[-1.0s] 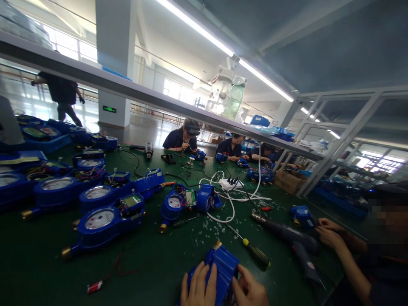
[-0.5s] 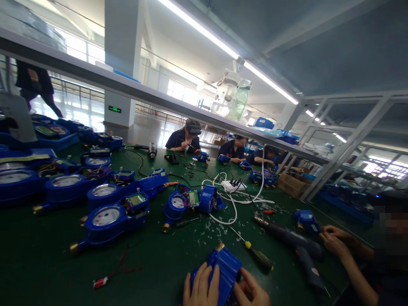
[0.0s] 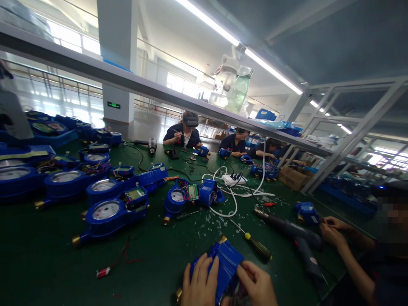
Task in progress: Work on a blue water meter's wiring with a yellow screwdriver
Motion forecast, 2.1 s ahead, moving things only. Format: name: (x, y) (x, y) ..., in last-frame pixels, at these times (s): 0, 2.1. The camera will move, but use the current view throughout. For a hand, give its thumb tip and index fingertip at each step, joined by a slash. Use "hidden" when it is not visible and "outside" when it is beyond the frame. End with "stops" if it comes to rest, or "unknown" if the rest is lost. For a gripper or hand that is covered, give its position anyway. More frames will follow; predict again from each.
blue water meter: (220, 269) (218, 252)
yellow-handled screwdriver: (252, 241) outside
left hand: (219, 286)/(218, 258) outside
right hand: (235, 262)/(237, 276) outside/(225, 300)

